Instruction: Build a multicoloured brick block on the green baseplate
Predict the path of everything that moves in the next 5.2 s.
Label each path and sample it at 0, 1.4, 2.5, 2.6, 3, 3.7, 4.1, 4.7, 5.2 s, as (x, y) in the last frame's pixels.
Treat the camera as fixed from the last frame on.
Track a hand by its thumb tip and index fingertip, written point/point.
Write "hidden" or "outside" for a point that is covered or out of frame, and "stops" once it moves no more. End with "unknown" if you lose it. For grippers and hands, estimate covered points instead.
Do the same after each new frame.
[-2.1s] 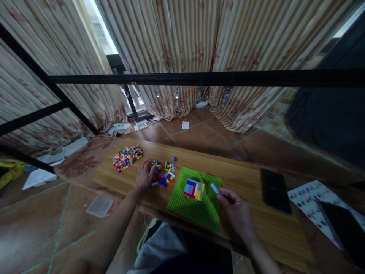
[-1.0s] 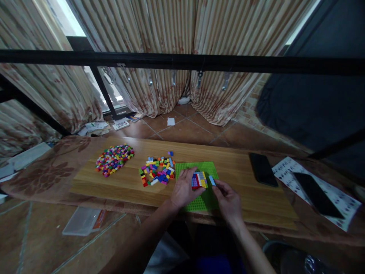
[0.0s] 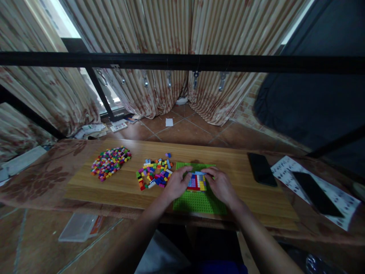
light blue brick: hidden hidden hidden hidden hidden (170, 163) (216, 174) (217, 184) (206, 179)
left hand: (191, 174)/(194, 169) (196, 172)/(199, 177) (162, 193)/(165, 188) (157, 195)/(160, 187) (150, 192)/(152, 181) (150, 191)/(149, 180) (163, 200)/(163, 187) (192, 203)/(189, 183) (194, 197)/(192, 180)
right hand: (206, 174)/(199, 173) (203, 173)/(201, 172) (191, 188)/(190, 178) (183, 191)/(181, 181) (184, 182)/(177, 178) (171, 166)/(163, 157) (214, 180)/(215, 169) (218, 186)/(217, 180) (206, 180)/(207, 177)

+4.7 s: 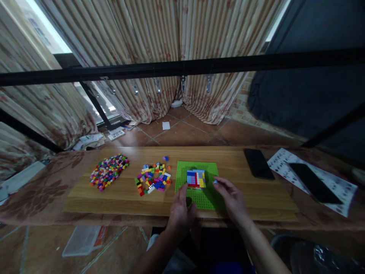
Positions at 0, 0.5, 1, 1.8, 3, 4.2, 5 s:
light blue brick: (216, 183) (204, 179) (201, 177) (199, 173) (199, 177) stops
small orange brick: hidden hidden hidden hidden hidden (169, 183) (169, 198)
left hand: (192, 204)/(188, 185) (193, 198)/(190, 181) (190, 181)/(190, 171) (194, 172)/(196, 172) (173, 178)/(174, 177) (151, 200)/(154, 196) (166, 205)/(169, 203)
right hand: (215, 185)/(214, 179) (204, 181)/(205, 177) (205, 176)/(202, 175) (203, 172)/(203, 170) (220, 173)/(218, 174) (170, 185)/(168, 184) (168, 210)/(163, 209)

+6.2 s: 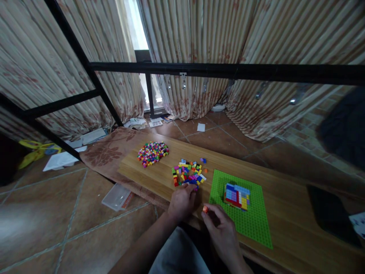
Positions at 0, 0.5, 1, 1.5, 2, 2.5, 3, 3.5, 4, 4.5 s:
small orange brick: (205, 209) (205, 166) (193, 162) (200, 167) (206, 209) (219, 214) (253, 213) (249, 201) (236, 184) (252, 195)
left hand: (193, 193)/(197, 190) (178, 178)/(175, 168) (187, 170)/(186, 161) (180, 170)/(180, 161) (192, 193)/(180, 169) (185, 182)/(182, 165) (209, 200)/(210, 186) (221, 207)/(224, 195) (222, 197)/(222, 185) (230, 201)/(233, 190)
right hand: (203, 212)/(202, 207) (204, 167)/(202, 166) (192, 164)/(190, 164) (201, 169)/(199, 167) (204, 213)/(202, 208) (220, 218)/(220, 208) (253, 217)/(251, 212) (250, 205)/(247, 200) (236, 186)/(234, 183) (254, 199)/(250, 195)

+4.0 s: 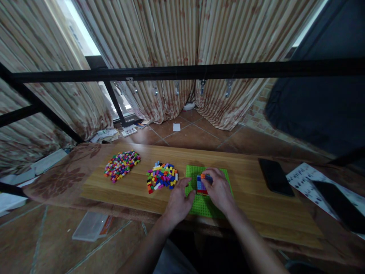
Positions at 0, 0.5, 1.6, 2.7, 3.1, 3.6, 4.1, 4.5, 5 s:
small orange brick: (203, 177) (218, 182) (215, 183) stops
left hand: (193, 192)/(193, 180) (200, 194)/(201, 183) (212, 198)/(215, 182) (198, 202)/(202, 187) (166, 203)/(168, 192) stops
right hand: (204, 178)/(201, 176) (219, 185)/(217, 182) (214, 181)/(216, 178) (221, 183)/(222, 182) (189, 194)/(187, 191) (176, 184)/(175, 181) (171, 182)/(173, 180) (170, 178)/(171, 177) (169, 178)/(170, 179)

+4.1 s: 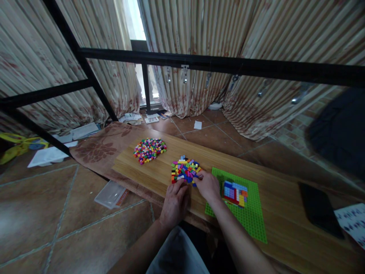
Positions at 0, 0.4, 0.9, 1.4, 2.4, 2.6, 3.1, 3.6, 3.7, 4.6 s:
small pink brick: hidden hidden (193, 173) (207, 178) (244, 191) (244, 190) (250, 191) (245, 190) (245, 189) hidden
left hand: (187, 195)/(191, 189) (188, 195)/(192, 189) (187, 195)/(192, 188) (198, 193)/(198, 191) (215, 193)/(215, 188) (224, 187)/(225, 179) (236, 185)/(234, 176) (237, 187)/(236, 178) (237, 187)/(237, 179) (243, 189)/(237, 180)
right hand: (195, 178)/(196, 176) (194, 173)/(195, 173) (195, 173)/(194, 174) (200, 199)/(193, 197) (242, 193)/(238, 188) (244, 192)/(240, 186) (252, 192)/(249, 187) (245, 187)/(241, 184) (245, 187)/(241, 184) (255, 194)/(248, 188)

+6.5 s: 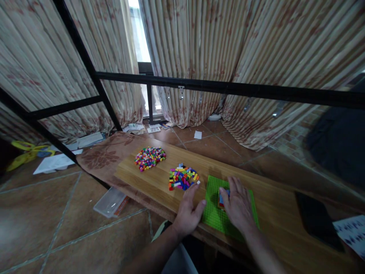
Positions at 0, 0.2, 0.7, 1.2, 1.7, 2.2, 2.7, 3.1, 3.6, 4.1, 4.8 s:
small light blue brick: hidden hidden hidden hidden hidden (182, 168) (188, 179) (183, 225) (216, 226) (243, 207) (235, 192)
left hand: (204, 202)/(200, 185) (186, 195)/(186, 183) (179, 184)/(173, 171) (180, 176)/(177, 166) (175, 172)/(175, 163) (171, 169)/(171, 163) (171, 168)/(171, 163) (174, 170)/(173, 165) stops
right hand: (222, 189)/(228, 177) (216, 186)/(222, 176) (221, 186)/(227, 178) (189, 178)/(194, 169) (187, 170)/(188, 163) (182, 170)/(179, 168) (188, 181)/(186, 179) (184, 223)/(182, 216) (213, 225)/(211, 222) (241, 208)/(240, 206) (238, 196)/(234, 190)

